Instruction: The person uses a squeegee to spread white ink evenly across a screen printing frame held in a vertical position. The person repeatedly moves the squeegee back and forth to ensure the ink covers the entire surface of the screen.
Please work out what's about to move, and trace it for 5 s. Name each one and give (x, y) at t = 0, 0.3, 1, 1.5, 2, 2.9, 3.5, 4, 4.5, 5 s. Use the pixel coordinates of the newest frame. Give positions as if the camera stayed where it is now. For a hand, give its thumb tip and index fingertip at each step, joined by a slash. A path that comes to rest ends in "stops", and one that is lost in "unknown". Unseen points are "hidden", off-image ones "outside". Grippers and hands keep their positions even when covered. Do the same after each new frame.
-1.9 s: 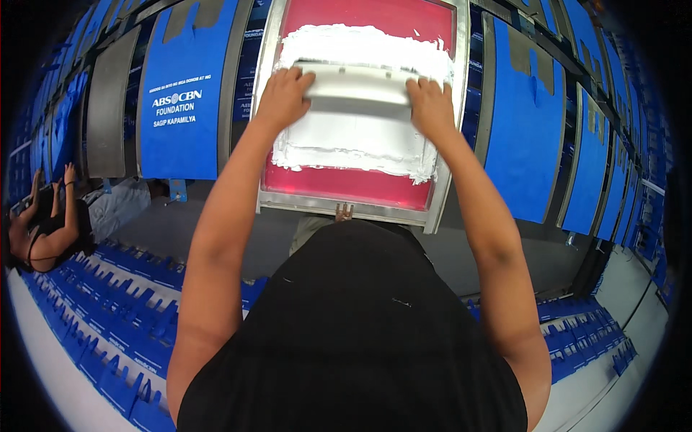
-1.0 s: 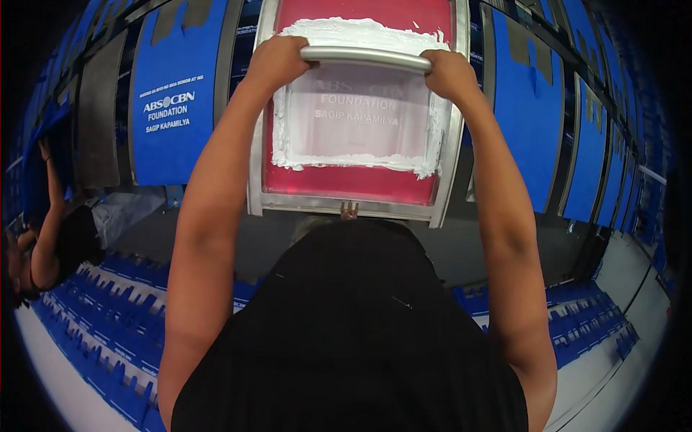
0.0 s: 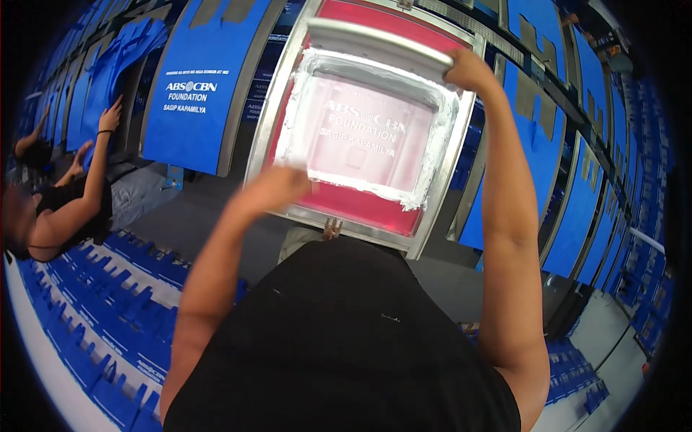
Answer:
metal-handled squeegee: (378, 45) (369, 55) (342, 181) (358, 145) (502, 211) (509, 201) (508, 243) (514, 199) (499, 252) (502, 240)
aluminium screen printing frame with red mesh: (363, 121) (360, 122) (364, 121) (365, 117) (504, 180) (511, 193) (517, 183) stops
left hand: (314, 177)/(299, 175) (337, 240)/(332, 253) (337, 234)/(323, 247) (243, 143)/(240, 137) (412, 196)/(401, 181) (442, 192)/(429, 180) (480, 236)/(485, 228) (483, 195)/(492, 185) (469, 245)/(481, 235) (468, 230)/(478, 216)
right hand: (455, 79)/(442, 60) (427, 75)/(414, 57) (392, 204)/(391, 183) (413, 162)/(420, 161) (537, 236)/(539, 225) (540, 225)/(541, 214) (532, 255)/(529, 245) (539, 215)/(537, 206) (523, 259)/(523, 246) (531, 248)/(528, 235)

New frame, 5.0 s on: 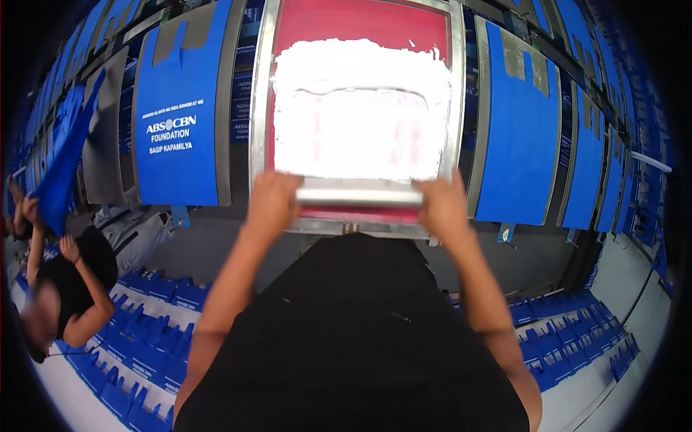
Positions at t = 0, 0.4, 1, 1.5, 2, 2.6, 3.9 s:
metal-handled squeegee: (358, 193) (364, 74) (363, 103) (362, 96) (361, 198) (364, 91) (360, 50)
left hand: (294, 193)/(301, 173) (308, 82)/(305, 67) (303, 111)/(302, 96) (298, 116)/(303, 96) (304, 208)/(306, 189) (310, 108)/(301, 95) (307, 56)/(293, 32)
right hand: (429, 196)/(417, 178) (432, 93)/(419, 77) (433, 117)/(420, 102) (436, 120)/(423, 101) (430, 208)/(419, 191) (435, 114)/(424, 98) (437, 62)/(423, 49)

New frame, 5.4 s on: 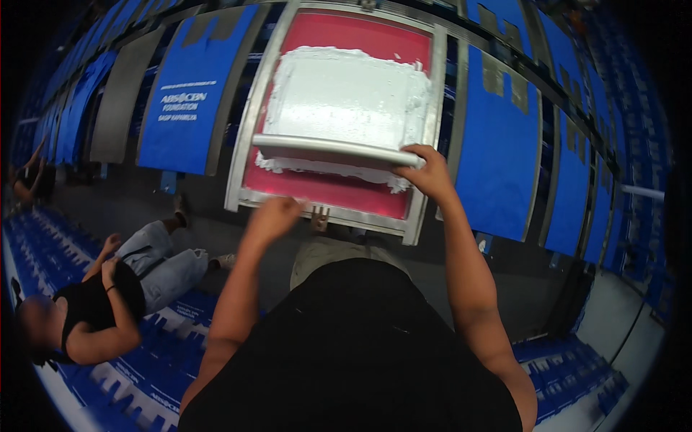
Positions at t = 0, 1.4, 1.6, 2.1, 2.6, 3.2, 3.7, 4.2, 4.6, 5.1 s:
metal-handled squeegee: (337, 153) (505, 190) (503, 188) (502, 185) (501, 203) (518, 141) (505, 233) (517, 140) (503, 194) (501, 226)
aluminium screen printing frame with red mesh: (344, 111) (505, 168) (503, 169) (501, 173) (504, 165) (514, 167) stops
left hand: (299, 202)/(286, 209) (437, 187)/(424, 177) (438, 185)/(425, 175) (437, 175)/(419, 165) (474, 201)/(461, 179) (487, 141)/(493, 129) (474, 236)/(480, 224) (492, 139)/(486, 126) (467, 192)/(474, 179) (470, 218)/(480, 206)
right hand: (395, 169)/(401, 153) (543, 206)/(542, 196) (541, 204)/(540, 195) (538, 204)/(536, 194) (538, 220)/(540, 208) (542, 163)/(539, 151) (530, 244)/(528, 232) (541, 163)/(537, 150) (531, 208)/(527, 195) (528, 231)/(524, 219)

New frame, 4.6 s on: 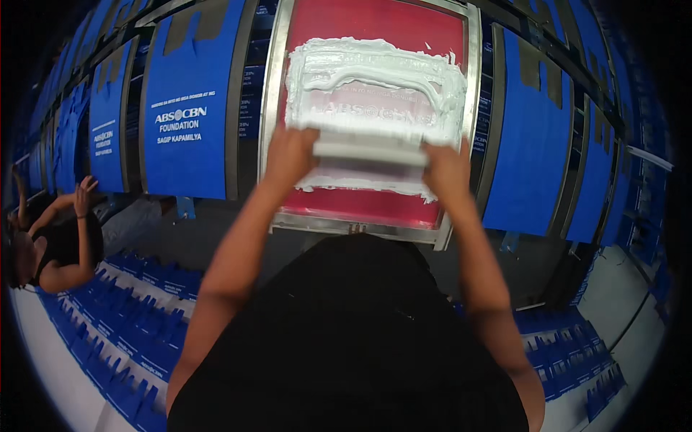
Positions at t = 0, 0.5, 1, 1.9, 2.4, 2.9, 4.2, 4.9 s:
metal-handled squeegee: (370, 150) (366, 194) (367, 200) (370, 39) (356, 132) (357, 169) (363, 202) (372, 78)
left hand: (310, 156)/(315, 138) (311, 188)/(319, 172) (304, 193)/(313, 178) (357, 245)/(350, 253) (363, 241)/(360, 256) (358, 231)/(356, 241) (303, 204)/(307, 187) (323, 95)/(311, 79)
right hand: (433, 164)/(424, 146) (429, 197)/(419, 181) (432, 205)/(421, 186) (429, 56)/(417, 35) (414, 148)/(401, 127) (414, 186)/(415, 167) (427, 211)/(421, 198) (441, 107)/(430, 91)

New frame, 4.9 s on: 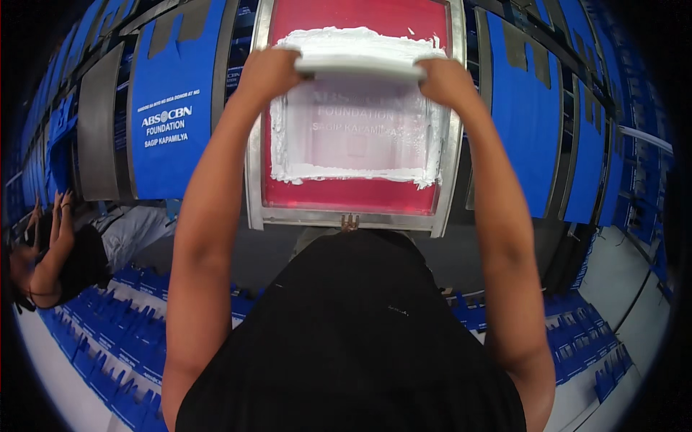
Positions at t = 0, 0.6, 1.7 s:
metal-handled squeegee: (359, 67) (366, 51) (343, 177)
left hand: (310, 87)/(297, 72) (314, 62)/(305, 46) (361, 235)/(357, 252)
right hand: (430, 92)/(417, 77) (434, 70)/(417, 56) (410, 188)/(394, 167)

